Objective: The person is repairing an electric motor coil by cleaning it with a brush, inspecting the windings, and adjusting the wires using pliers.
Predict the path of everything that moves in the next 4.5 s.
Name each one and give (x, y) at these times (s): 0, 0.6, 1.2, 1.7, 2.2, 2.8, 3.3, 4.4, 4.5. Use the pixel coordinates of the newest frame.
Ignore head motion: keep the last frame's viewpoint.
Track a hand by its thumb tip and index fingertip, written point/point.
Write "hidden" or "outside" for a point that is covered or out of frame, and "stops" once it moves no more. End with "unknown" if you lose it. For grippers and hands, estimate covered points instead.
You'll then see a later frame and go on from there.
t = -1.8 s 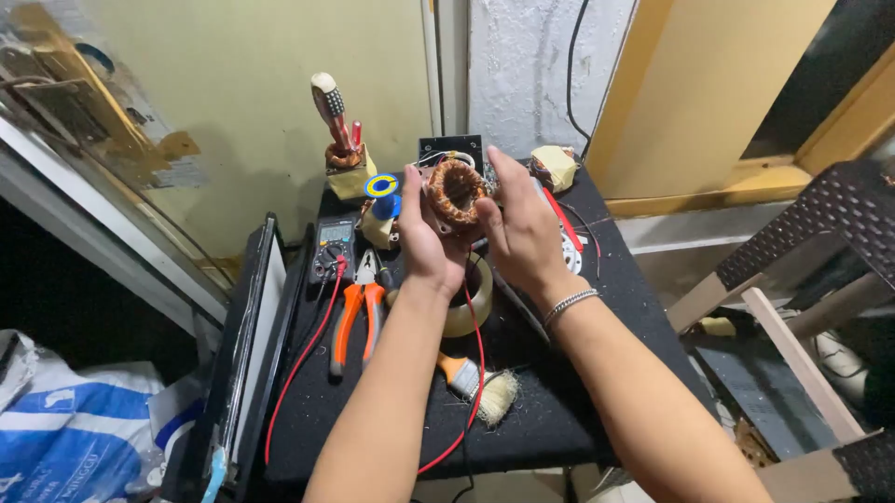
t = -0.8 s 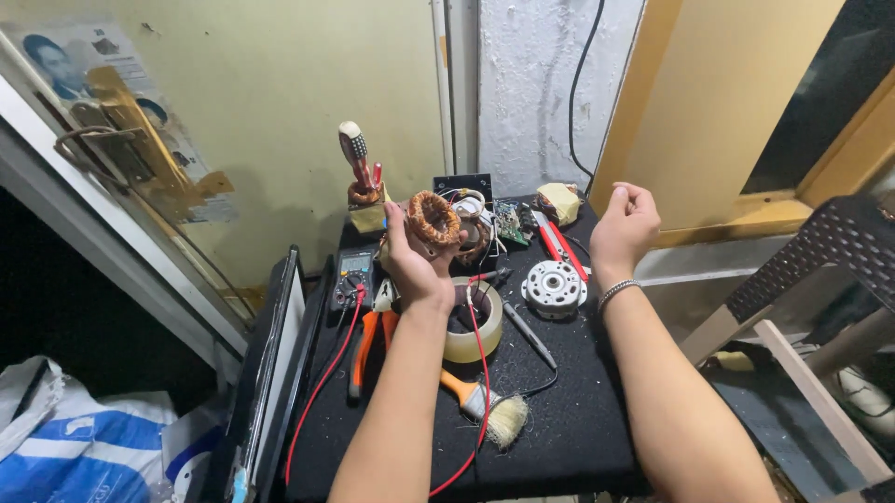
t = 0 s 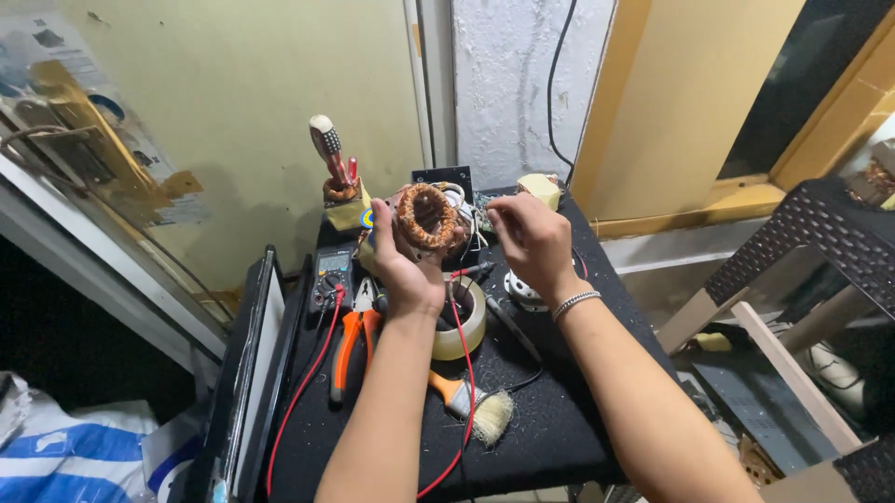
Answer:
copper-wound motor stator: (425, 221) (412, 217) (413, 218) (410, 217) (455, 228) (377, 219) (437, 222) (404, 219) (413, 218)
left hand: (373, 196)/(397, 206) (360, 194)/(395, 197) (363, 194)/(394, 195) (360, 194)/(391, 196) (414, 196)/(446, 189) (321, 200)/(343, 201) (403, 193)/(419, 188) (366, 198)/(371, 196) (382, 198)/(387, 191)
right hand: (485, 211)/(480, 208) (496, 210)/(500, 201) (497, 203)/(498, 206) (497, 199)/(496, 211) (485, 216)/(470, 203) (579, 169)/(574, 196) (483, 217)/(488, 171) (601, 173)/(588, 171) (602, 192)/(608, 152)

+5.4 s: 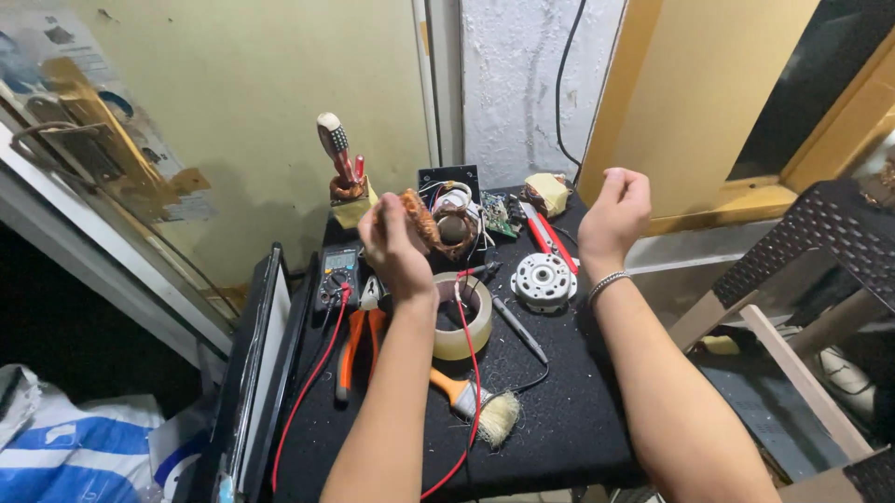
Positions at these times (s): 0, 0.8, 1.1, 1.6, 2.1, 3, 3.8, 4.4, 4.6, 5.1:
copper-wound motor stator: (417, 222) (445, 219) (452, 218) (450, 217) (452, 220) (454, 221) (466, 228) (424, 217) (447, 220) (471, 227)
left hand: (392, 190)/(393, 198) (408, 196)/(421, 184) (411, 196)/(426, 183) (410, 194)/(427, 183) (415, 192)/(433, 185) (422, 193)/(437, 188) (470, 192)/(460, 195) (374, 193)/(401, 199) (400, 192)/(431, 188) (473, 198)/(462, 185)
right hand: (621, 171)/(611, 174) (486, 210)/(484, 208) (498, 203)/(495, 197) (497, 205)/(493, 197) (500, 205)/(492, 202) (503, 201)/(495, 200) (591, 168)/(590, 164) (613, 199)/(630, 150) (525, 212)/(527, 163) (540, 181)/(527, 182)

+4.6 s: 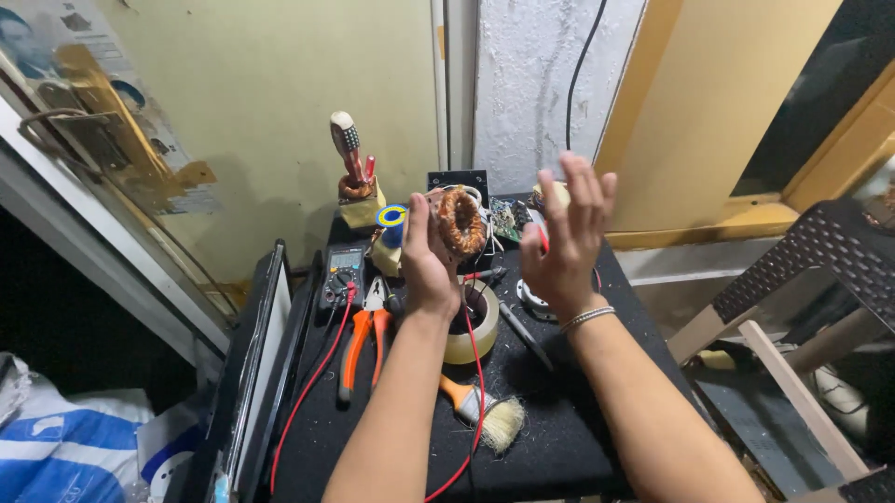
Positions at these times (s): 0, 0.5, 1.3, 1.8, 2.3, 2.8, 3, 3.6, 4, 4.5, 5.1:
copper-wound motor stator: (457, 224) (482, 231) (461, 226) (475, 233) (424, 220) (468, 229) (475, 231) (406, 223) (397, 225) (445, 223) (446, 223)
left hand: (413, 193)/(442, 191) (486, 202)/(475, 189) (436, 192)/(446, 188) (476, 197)/(467, 192) (383, 193)/(403, 193) (441, 193)/(455, 189) (466, 195)/(461, 195) (352, 203)/(374, 202) (341, 211)/(363, 216) (416, 194)/(416, 193) (427, 193)/(421, 186)
right hand: (536, 219)/(542, 169) (551, 189)/(539, 189) (537, 212)/(513, 177) (544, 187)/(537, 197) (603, 200)/(593, 192) (496, 219)/(482, 201) (591, 182)/(573, 182) (563, 192)/(549, 188) (558, 195)/(546, 192) (521, 226)/(549, 172) (473, 265)/(467, 225)

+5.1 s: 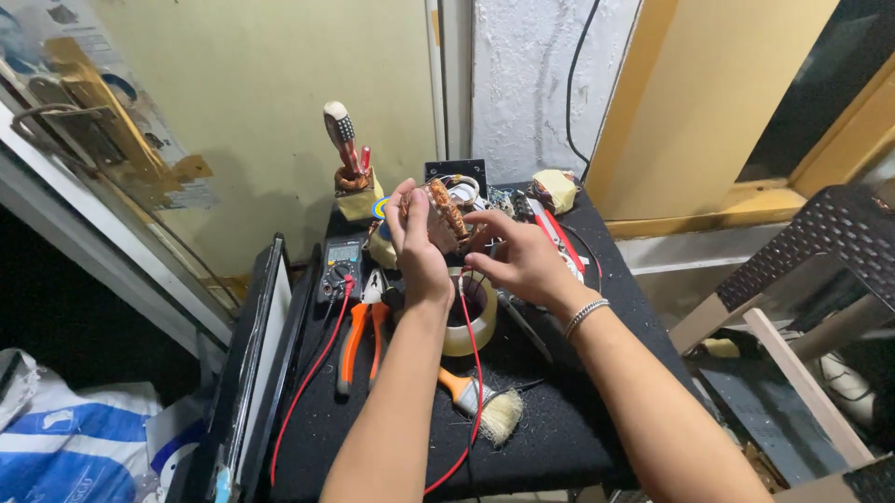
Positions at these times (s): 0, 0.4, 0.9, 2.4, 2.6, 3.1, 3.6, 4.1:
copper-wound motor stator: (442, 217) (445, 215) (403, 214) (427, 214) (427, 213) (430, 213) (433, 214) (420, 215)
left hand: (421, 187)/(416, 179) (432, 189)/(420, 179) (353, 198)/(381, 196) (383, 191)/(403, 194) (381, 191)/(408, 196) (389, 195)/(413, 195) (383, 191)/(409, 199) (375, 196)/(399, 201)
right hand: (471, 258)/(464, 218) (467, 246)/(463, 241) (482, 233)/(493, 248) (462, 240)/(450, 237) (460, 242)/(453, 239) (458, 245)/(454, 246) (457, 239)/(455, 235) (468, 247)/(448, 224)

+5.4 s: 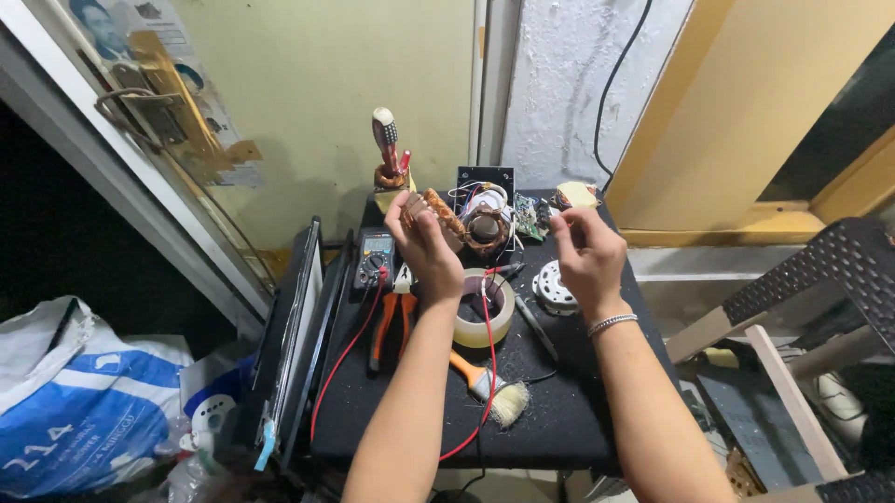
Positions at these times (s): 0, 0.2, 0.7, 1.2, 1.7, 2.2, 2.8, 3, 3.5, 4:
copper-wound motor stator: (436, 219) (442, 224) (445, 222) (419, 214) (475, 245) (412, 257) (513, 175) (589, 199) (550, 242) (548, 253)
left hand: (424, 212)/(406, 194) (424, 213)/(416, 195) (400, 203)/(436, 190) (367, 201)/(410, 183) (418, 216)/(456, 219) (360, 232)/(377, 232) (533, 152)/(507, 138) (623, 213)/(586, 184) (579, 255)/(556, 214) (572, 251)/(579, 252)
right hand: (555, 217)/(559, 223) (595, 208)/(592, 216) (662, 199)/(656, 203) (819, 206)/(817, 194) (519, 283)/(514, 272) (574, 335)/(567, 339) (894, 312)/(872, 297) outside (823, 320)/(807, 308) (575, 264)/(578, 232)

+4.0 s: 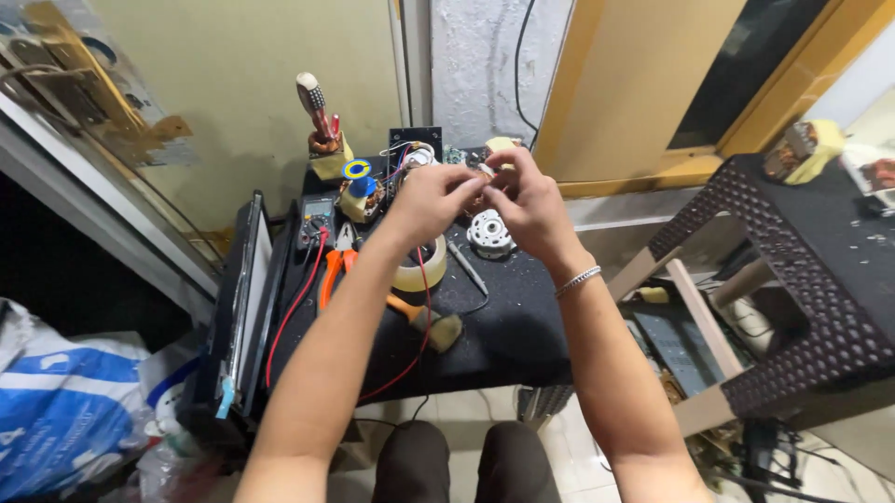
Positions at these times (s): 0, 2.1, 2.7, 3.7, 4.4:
left hand: (481, 182)/(489, 185) outside outside outside (67, 396)/(91, 400)
right hand: (484, 194)/(483, 165) (796, 234)/(818, 233) (520, 187)/(498, 170) (494, 175)/(491, 174) (558, 174)/(535, 152)

